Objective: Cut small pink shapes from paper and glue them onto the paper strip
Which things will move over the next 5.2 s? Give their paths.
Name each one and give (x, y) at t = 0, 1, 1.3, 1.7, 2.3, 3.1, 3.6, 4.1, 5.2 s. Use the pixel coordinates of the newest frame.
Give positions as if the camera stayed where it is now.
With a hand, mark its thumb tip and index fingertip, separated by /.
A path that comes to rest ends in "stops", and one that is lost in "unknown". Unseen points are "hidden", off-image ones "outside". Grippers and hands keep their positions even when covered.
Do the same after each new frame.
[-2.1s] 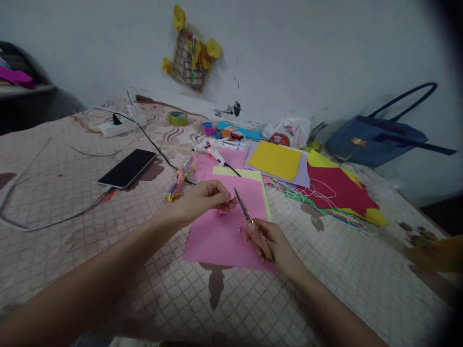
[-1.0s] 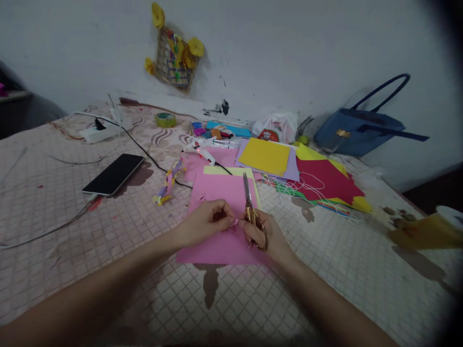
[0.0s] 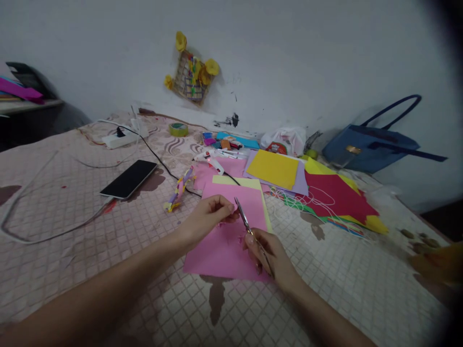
gold-handled scissors: (250, 234) (251, 233) (251, 234) (250, 234) (251, 234) (257, 226) (258, 223) (255, 227) (260, 223)
small pink paper piece: (235, 208) (235, 208) (236, 209) (235, 207) (234, 206) (234, 209) (245, 232) (246, 236) (245, 229)
left hand: (237, 207)/(233, 211) (238, 209)/(234, 213) (237, 208)/(234, 212) (235, 207)/(233, 211) (235, 204)/(231, 207) (236, 209)/(233, 213) (246, 230)/(244, 234) (250, 235)/(250, 234) (245, 231)/(241, 233)
right hand: (244, 236)/(246, 251) (244, 237)/(245, 250) (244, 238)/(247, 251) (244, 239)/(251, 253) (243, 239)/(252, 254) (251, 227)/(250, 242) (247, 235)/(250, 241) (249, 237)/(254, 241) (249, 231)/(254, 241)

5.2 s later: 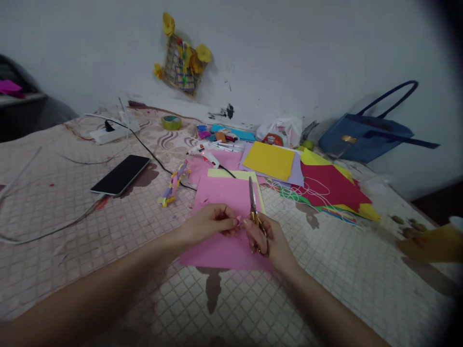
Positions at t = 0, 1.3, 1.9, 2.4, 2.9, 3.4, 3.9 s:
gold-handled scissors: (255, 215) (246, 224) stops
small pink paper piece: (240, 221) (230, 204) (229, 201) (228, 202) stops
left hand: (240, 223)/(236, 225) (232, 207)/(229, 208) (230, 203)/(227, 205) (229, 206)/(225, 207) stops
right hand: (244, 222)/(249, 233) (239, 228)/(246, 242) (240, 229)/(247, 243) (243, 230)/(246, 243) (244, 231)/(251, 246) (243, 231)/(254, 247) (243, 232)/(248, 248)

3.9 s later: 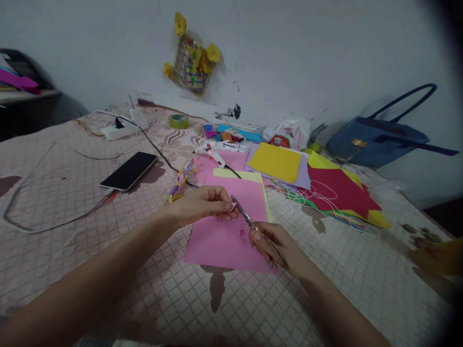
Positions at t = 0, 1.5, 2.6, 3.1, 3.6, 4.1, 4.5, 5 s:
gold-handled scissors: (254, 227) (260, 218) (253, 219) (259, 213) stops
small pink paper piece: (234, 204) hidden hidden (213, 201) stops
small pink paper piece: hidden (223, 213) (242, 224) (244, 221) (246, 224) (248, 226) (247, 225) (246, 224)
left hand: (234, 208)/(231, 208) (220, 208)/(223, 210) (242, 221)/(244, 221) (247, 226)/(241, 228) (249, 225)/(244, 230) (249, 229)/(245, 236) (245, 216)/(242, 230) (247, 220)/(243, 224)
right hand: (249, 232)/(253, 248) (256, 220)/(258, 236) (242, 233)/(246, 232) (248, 224)/(250, 229) (251, 223)/(255, 229) stops

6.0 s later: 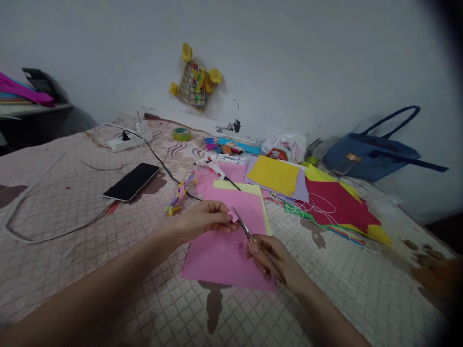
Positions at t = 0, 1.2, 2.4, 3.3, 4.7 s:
gold-handled scissors: (252, 239) (252, 240) (252, 242) (264, 225) (249, 239)
small pink paper piece: (233, 215) (232, 215) (231, 215) (246, 234) (235, 218)
left hand: (235, 219)/(231, 220) (234, 219)/(230, 219) (233, 218)/(229, 218) (244, 239)/(242, 242) (236, 216)/(234, 220)
right hand: (247, 244)/(250, 259) (246, 243)/(249, 260) (245, 244)/(255, 263) (252, 235)/(255, 243) (242, 242)/(247, 257)

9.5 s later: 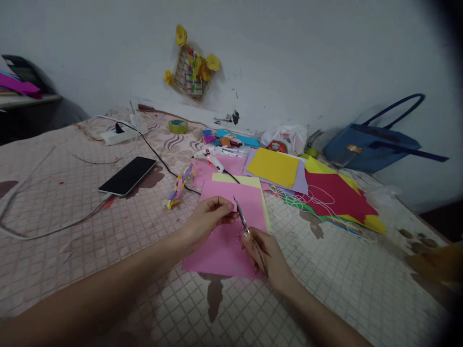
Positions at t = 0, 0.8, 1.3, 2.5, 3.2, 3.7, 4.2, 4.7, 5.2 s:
gold-handled scissors: (247, 232) (248, 232) (248, 232) (258, 222) (260, 220) (249, 231) stops
small pink paper piece: (234, 207) (235, 208) (234, 208) (249, 232) (247, 230) (235, 208) stops
left hand: (236, 207)/(234, 210) (235, 207)/(234, 211) (235, 207)/(233, 210) (246, 230)/(252, 230) (249, 230)/(243, 234) (236, 207)/(232, 211) stops
right hand: (241, 235)/(246, 251) (241, 236)/(247, 251) (241, 236)/(245, 250) (250, 232)/(257, 240) (252, 226)/(252, 239) (245, 234)/(243, 249) (241, 236)/(245, 251) stops

